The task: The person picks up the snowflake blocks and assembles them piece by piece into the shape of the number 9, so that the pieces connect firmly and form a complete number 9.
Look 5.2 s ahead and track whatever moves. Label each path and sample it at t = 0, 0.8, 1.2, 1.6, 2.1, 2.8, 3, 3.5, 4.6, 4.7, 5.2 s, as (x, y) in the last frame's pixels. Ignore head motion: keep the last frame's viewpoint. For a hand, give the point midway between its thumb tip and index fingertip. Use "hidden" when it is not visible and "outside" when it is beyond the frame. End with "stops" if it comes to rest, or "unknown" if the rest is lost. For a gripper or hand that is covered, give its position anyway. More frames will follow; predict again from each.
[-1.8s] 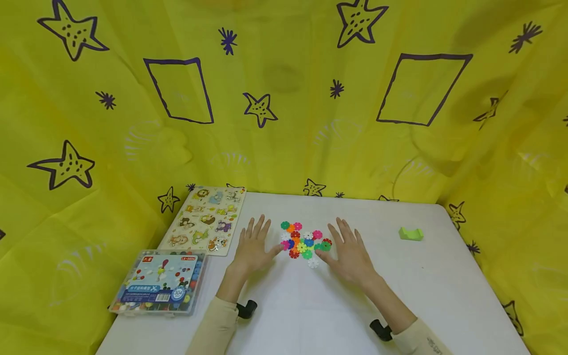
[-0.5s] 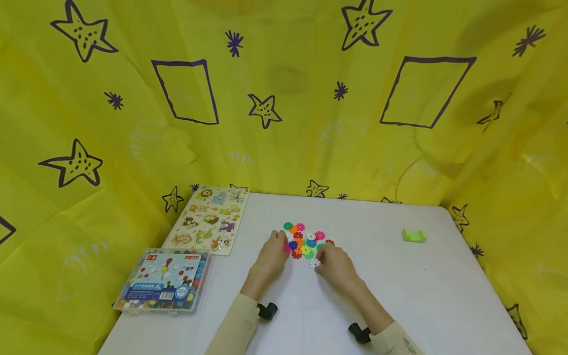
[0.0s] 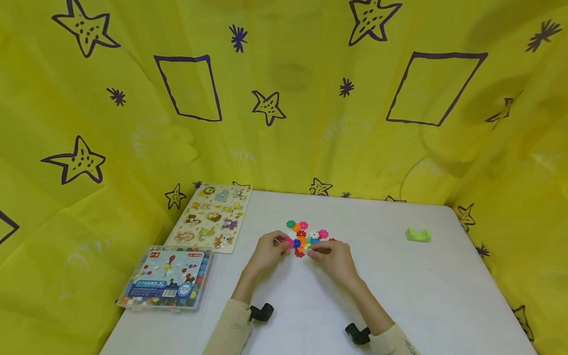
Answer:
white snowflake block: (310, 249) (303, 245) (302, 245) (302, 247) (300, 250) (291, 251) (291, 250) (292, 245) stops

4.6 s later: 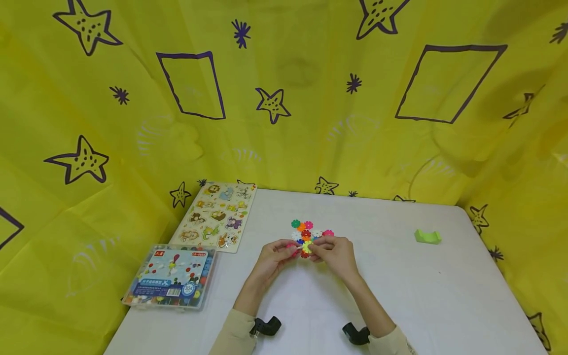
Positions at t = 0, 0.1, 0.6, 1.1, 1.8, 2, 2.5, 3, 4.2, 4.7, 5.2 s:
pink snowflake block: (292, 248) (292, 247) (291, 247) (294, 261) (285, 262) (284, 261) (287, 262) (288, 262) (288, 264) (289, 265) (292, 265)
white snowflake block: (299, 248) (299, 247) (299, 247) (300, 256) (292, 257) stops
yellow snowflake block: (307, 248) (307, 247) (306, 248) (305, 250) (298, 251) stops
light green snowflake block: hidden hidden hidden hidden (317, 253) (316, 252) (317, 256) (311, 248) (305, 250) (305, 247) (300, 245)
right hand: (314, 248) (314, 249) (313, 248) (316, 243) (320, 254) (320, 253) (321, 259) (317, 252) (312, 251) (320, 245) (334, 247)

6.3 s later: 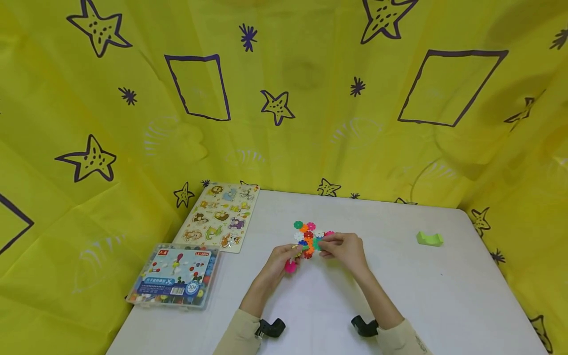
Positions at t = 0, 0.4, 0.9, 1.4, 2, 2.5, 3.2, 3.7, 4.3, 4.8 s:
pink snowflake block: (290, 266) (290, 266) (291, 268) (291, 267) (291, 268) (292, 274) (292, 275) (291, 279) (291, 281) (291, 284)
yellow snowflake block: (296, 252) (296, 251) (296, 251) (293, 248) (292, 248) (292, 258) (290, 259) (290, 262) stops
light green snowflake block: (304, 248) (303, 248) (302, 248) (301, 247) hidden hidden (295, 253) (295, 256) stops
green snowflake block: (317, 244) (314, 244) (311, 248) (309, 244) (307, 243) (303, 243) (300, 245) (301, 248) (301, 251) (301, 252)
green snowflake block: hidden hidden hidden hidden (337, 246) (340, 248) (342, 246) (320, 244) (310, 247) (308, 250)
right hand: (324, 244) (321, 245) (320, 248) (330, 239) (339, 248) (344, 250) (344, 247) (326, 246) (319, 249) (315, 252)

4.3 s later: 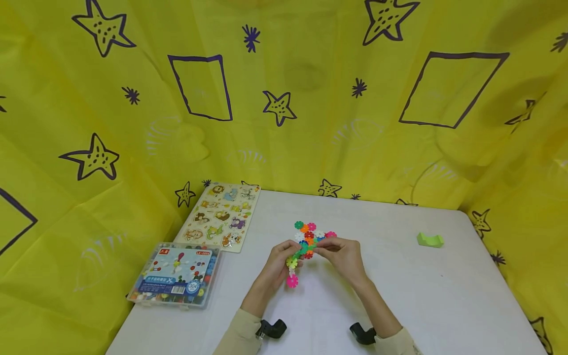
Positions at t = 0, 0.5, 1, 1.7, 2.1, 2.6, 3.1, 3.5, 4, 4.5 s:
green snowflake block: (311, 248) (308, 250) (308, 249) (305, 249) (302, 249) (299, 248) stops
red snowflake block: hidden hidden hidden (344, 246) (327, 242) (315, 246) (314, 248) (313, 247) (309, 253) (313, 248)
right hand: (319, 249) (316, 252) (340, 240) (348, 249) (334, 245) (322, 248) (323, 248) (321, 248) (319, 252) (332, 243)

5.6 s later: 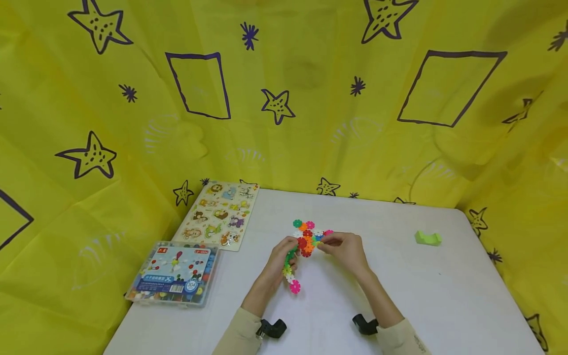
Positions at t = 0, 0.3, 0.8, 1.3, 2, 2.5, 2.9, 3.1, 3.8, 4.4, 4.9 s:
red snowflake block: (303, 243) (302, 243) (301, 245) (300, 243) (296, 243) (293, 243) stops
yellow snowflake block: (317, 243) (311, 245) (309, 247) (311, 245) (303, 244) (300, 243) (300, 244) (300, 243) (300, 247) (299, 243) (299, 242)
right hand: (324, 246) (315, 248) (313, 250) (315, 246) (314, 250) (317, 244) (317, 246) (317, 246) (316, 246) (327, 242) (328, 246)

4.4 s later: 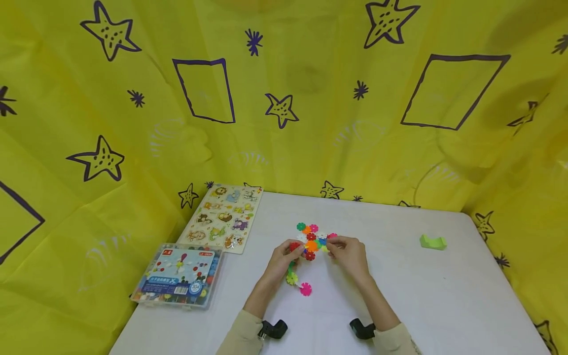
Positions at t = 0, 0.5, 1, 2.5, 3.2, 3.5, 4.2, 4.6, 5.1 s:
pink snowflake block: (306, 289) (306, 289) (306, 289) (318, 288) stops
yellow snowflake block: (292, 278) (292, 278) (291, 279) (300, 288) stops
light green snowflake block: (290, 271) (290, 270) (289, 272) (293, 283) stops
red snowflake block: (294, 247) (293, 246) (295, 247) (290, 258) (286, 259) (288, 261) stops
orange snowflake block: (311, 247) (311, 246) (311, 247) (300, 247) (295, 247) stops
yellow snowflake block: (325, 248) (327, 248) (325, 248) (308, 248) (303, 245) (302, 245) (302, 246) stops
red snowflake block: (310, 255) (310, 255) (310, 255) (310, 255) (310, 255) (310, 255) (312, 253) (311, 244) (311, 249)
right hand: (331, 245) (331, 250) (331, 251) (313, 251) (313, 255) (312, 258) (317, 258) (318, 247) (317, 250)

